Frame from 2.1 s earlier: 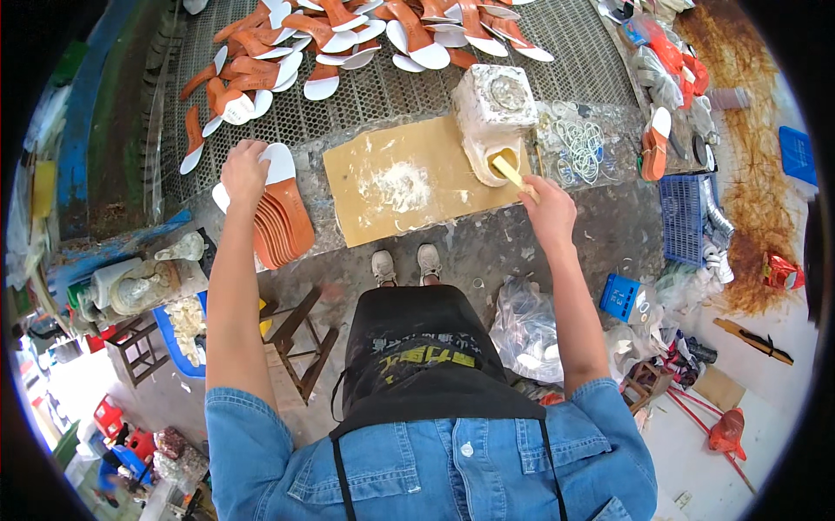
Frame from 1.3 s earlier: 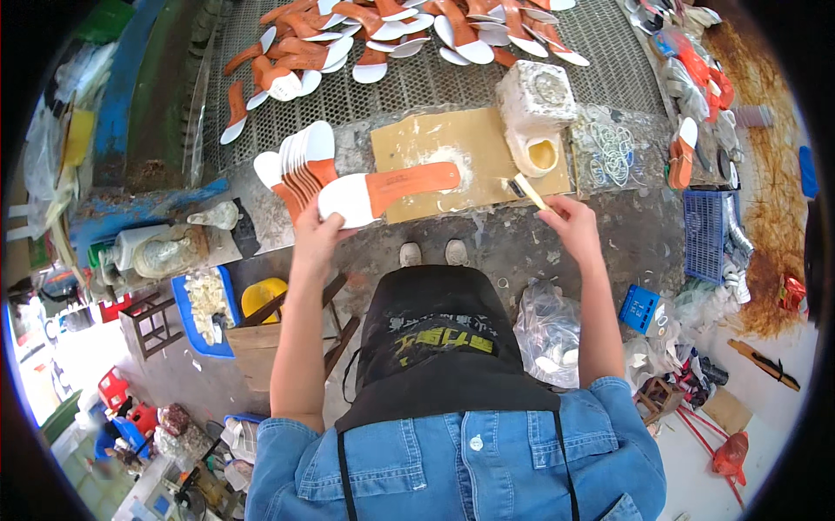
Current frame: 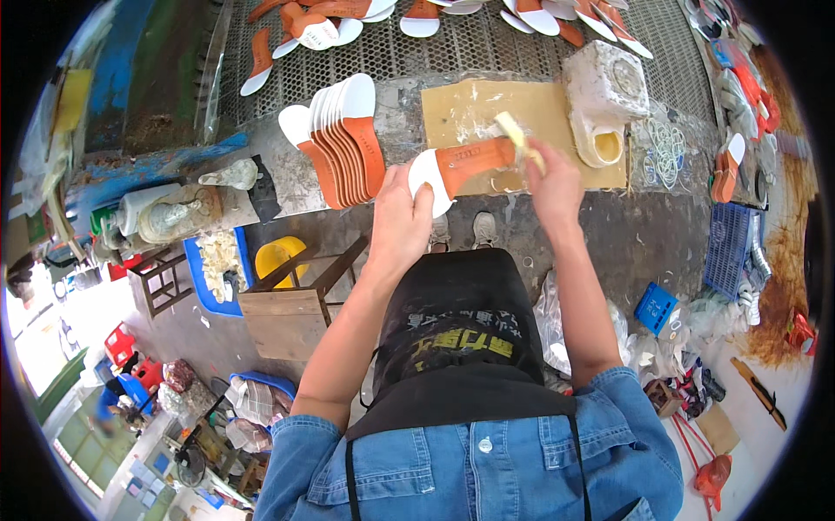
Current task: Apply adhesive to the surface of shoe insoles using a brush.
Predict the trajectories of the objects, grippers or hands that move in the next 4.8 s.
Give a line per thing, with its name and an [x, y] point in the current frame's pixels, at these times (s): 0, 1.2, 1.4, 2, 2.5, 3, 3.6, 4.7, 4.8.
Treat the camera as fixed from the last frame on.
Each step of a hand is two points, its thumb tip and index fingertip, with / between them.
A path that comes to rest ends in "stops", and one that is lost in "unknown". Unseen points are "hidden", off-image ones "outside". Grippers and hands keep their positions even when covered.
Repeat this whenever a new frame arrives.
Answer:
cream-handled glue brush: [519, 139] [500, 143] [503, 151] [491, 202] [483, 202] [617, 170] [617, 164] [493, 152] [501, 156]
orange and white insole: [457, 165] [456, 167] [460, 165] [462, 163] [457, 163] [476, 169] [463, 163] [460, 177] [459, 178]
left hand: [422, 187]/[417, 164] [422, 192]/[414, 162] [426, 190]/[420, 159] [424, 183]/[417, 156] [419, 182]/[417, 157] [438, 237]/[444, 176] [409, 170]/[412, 161] [429, 172]/[432, 166] [428, 172]/[431, 166]
right hand: [524, 162]/[527, 143] [513, 167]/[512, 150] [519, 175]/[520, 156] [505, 219]/[503, 202] [500, 231]/[490, 212] [621, 195]/[626, 181] [618, 195]/[622, 182] [521, 170]/[517, 154] [525, 170]/[522, 156]

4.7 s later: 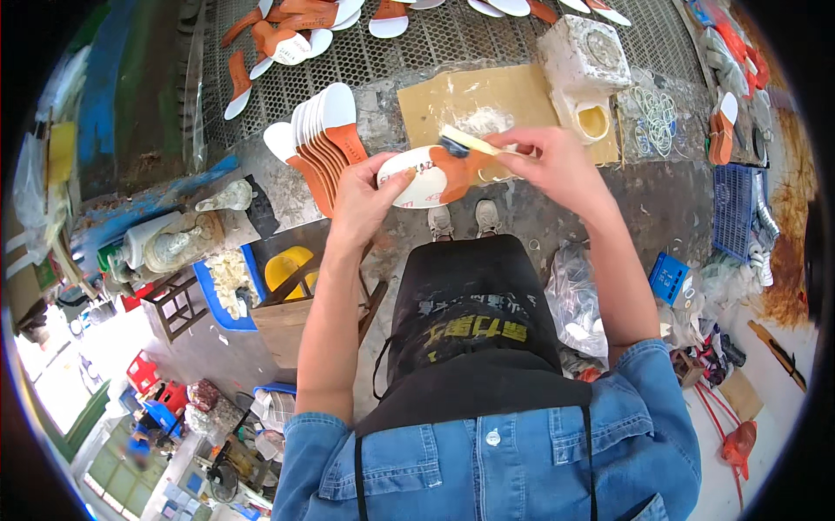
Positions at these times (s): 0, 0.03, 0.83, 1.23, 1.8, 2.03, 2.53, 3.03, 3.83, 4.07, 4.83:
cream-handled glue brush: [472, 143] [482, 146] [482, 221] [510, 169] [478, 150] [513, 129] [487, 188] [526, 148] [512, 162] [519, 172] [613, 134]
orange and white insole: [444, 172] [443, 173] [451, 171] [445, 181] [438, 181] [445, 184] [442, 176] [447, 174] outside outside hidden
orange and white insole: [344, 134] [344, 134] [344, 134] [344, 134] [344, 134] [344, 134] [344, 134] [344, 134] [344, 134] [344, 134] [406, 138]
left hand: [411, 171]/[414, 164] [410, 172]/[413, 165] [405, 198]/[408, 186] [396, 212]/[400, 201] [394, 200]/[392, 187] [397, 198]/[398, 184] [396, 212]/[399, 200] [399, 212]/[402, 200] [520, 64]/[509, 43] [373, 92]/[363, 69] [324, 156]/[324, 137]
right hand: [502, 157]/[498, 142] [508, 157]/[504, 143] [509, 232]/[510, 210] [520, 196]/[523, 180] [506, 158]/[504, 144] [521, 155]/[515, 140] [509, 201]/[510, 183] [527, 176]/[530, 159] [528, 188]/[530, 177] [533, 192]/[534, 184] [615, 165]/[617, 155]

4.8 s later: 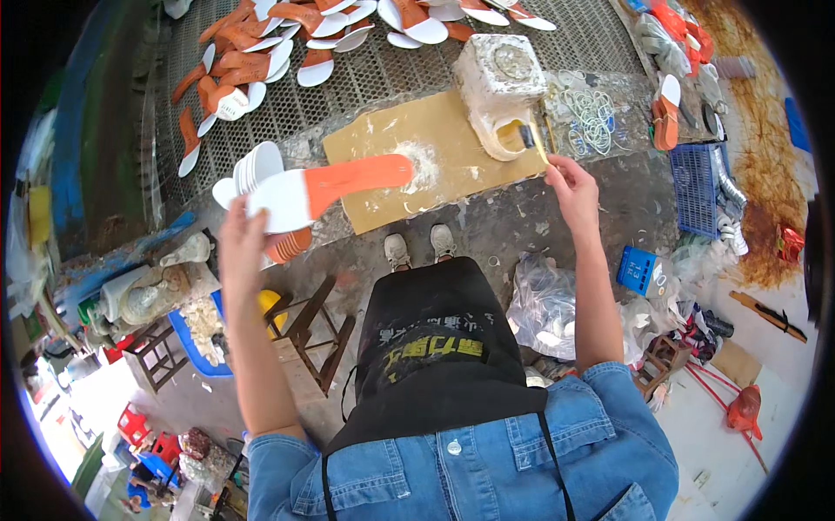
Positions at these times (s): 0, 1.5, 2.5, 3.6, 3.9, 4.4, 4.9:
cream-handled glue brush: [538, 143] [448, 200] [422, 198] [530, 151] [531, 155] [406, 166] [390, 178]
orange and white insole: [326, 186] [362, 201] [368, 196] [401, 195] [368, 193] [371, 201] [362, 208]
left hand: [259, 211]/[258, 193] [331, 222]/[330, 206] [335, 220]/[331, 201] [356, 237]/[351, 207] [324, 213]/[324, 198] [342, 209]/[346, 197] [332, 220]/[336, 207]
right hand: [543, 174]/[544, 164] [451, 223]/[453, 205] [441, 215]/[441, 197] [540, 170]/[543, 157] [539, 183]/[541, 170] [438, 188]/[429, 166] [418, 185]/[410, 173]

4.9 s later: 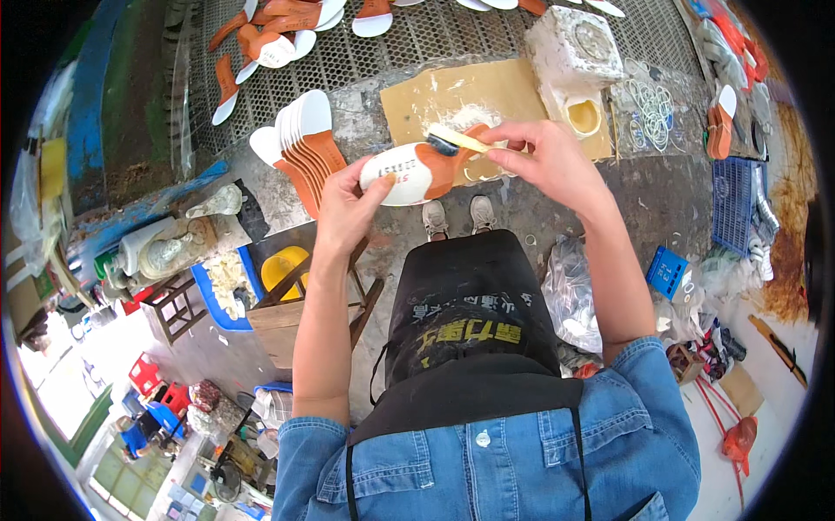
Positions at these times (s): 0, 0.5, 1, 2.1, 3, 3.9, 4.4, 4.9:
cream-handled glue brush: [462, 141] [511, 122] [471, 219] [461, 159] [482, 180] [530, 172] [596, 134] [569, 138]
orange and white insole: [428, 169] [429, 172] [435, 169] [420, 184] [430, 173] outside hidden hidden
orange and white insole: [321, 146] [321, 146] [321, 146] [321, 146] [321, 146] [321, 146] [313, 111] [417, 149]
left hand: [391, 179]/[396, 165] [384, 185]/[391, 173] [391, 206]/[397, 193] [377, 200]/[382, 184] [387, 216]/[397, 204] [415, 75]/[407, 56] [264, 105]/[258, 99] [362, 176]/[363, 156]
right hand: [494, 152]/[484, 138] [520, 142]/[518, 122] [498, 230]/[496, 205] [499, 163]/[495, 148] [504, 193]/[505, 173] [536, 198]/[538, 185] [608, 159]/[612, 143] [586, 171]/[582, 157]

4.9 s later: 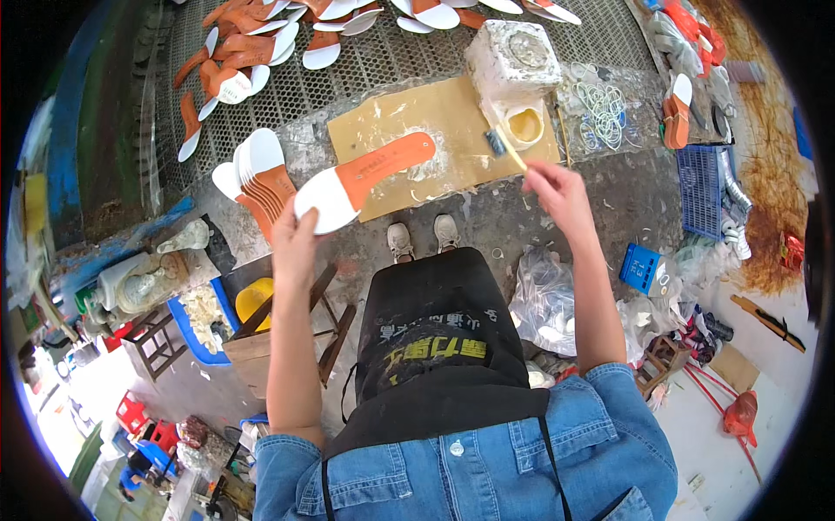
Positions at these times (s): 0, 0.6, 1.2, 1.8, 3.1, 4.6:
cream-handled glue brush: [509, 148] [377, 163] [448, 147] [453, 177] [401, 225] [436, 154]
orange and white insole: [363, 176] [382, 178] [377, 179] [370, 183] [375, 177] [384, 187]
left hand: [311, 207]/[312, 187] [350, 211]/[343, 190] [344, 216]/[335, 194] [334, 217]/[330, 196] [341, 210]/[335, 187] [348, 197]/[352, 184]
right hand: [528, 178]/[523, 165] [399, 188]/[393, 165] [457, 173]/[456, 154] [463, 194]/[465, 178] [429, 240]/[420, 224] [464, 178]/[456, 160]

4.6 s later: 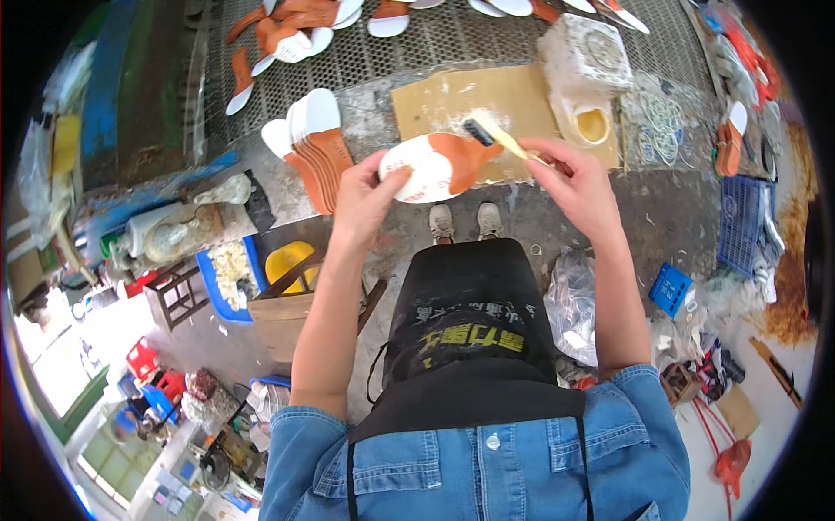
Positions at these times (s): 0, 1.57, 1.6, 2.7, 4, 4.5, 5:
cream-handled glue brush: [502, 138] [481, 202] [495, 188] [506, 129] [492, 198] [502, 167] [529, 160]
orange and white insole: [444, 164] [441, 168] [442, 169] [435, 182] [443, 166] [433, 172] [437, 171]
left hand: [406, 169]/[410, 157] [396, 205]/[400, 192] [396, 206]/[401, 193] [386, 198]/[390, 179] [404, 199]/[406, 182] [386, 209]/[393, 200] [387, 195]/[391, 182]
right hand: [529, 167]/[521, 146] [504, 226]/[503, 204] [511, 213]/[512, 192] [519, 150]/[517, 135] [515, 218]/[513, 195] [510, 193]/[514, 174] [535, 182]/[540, 165]

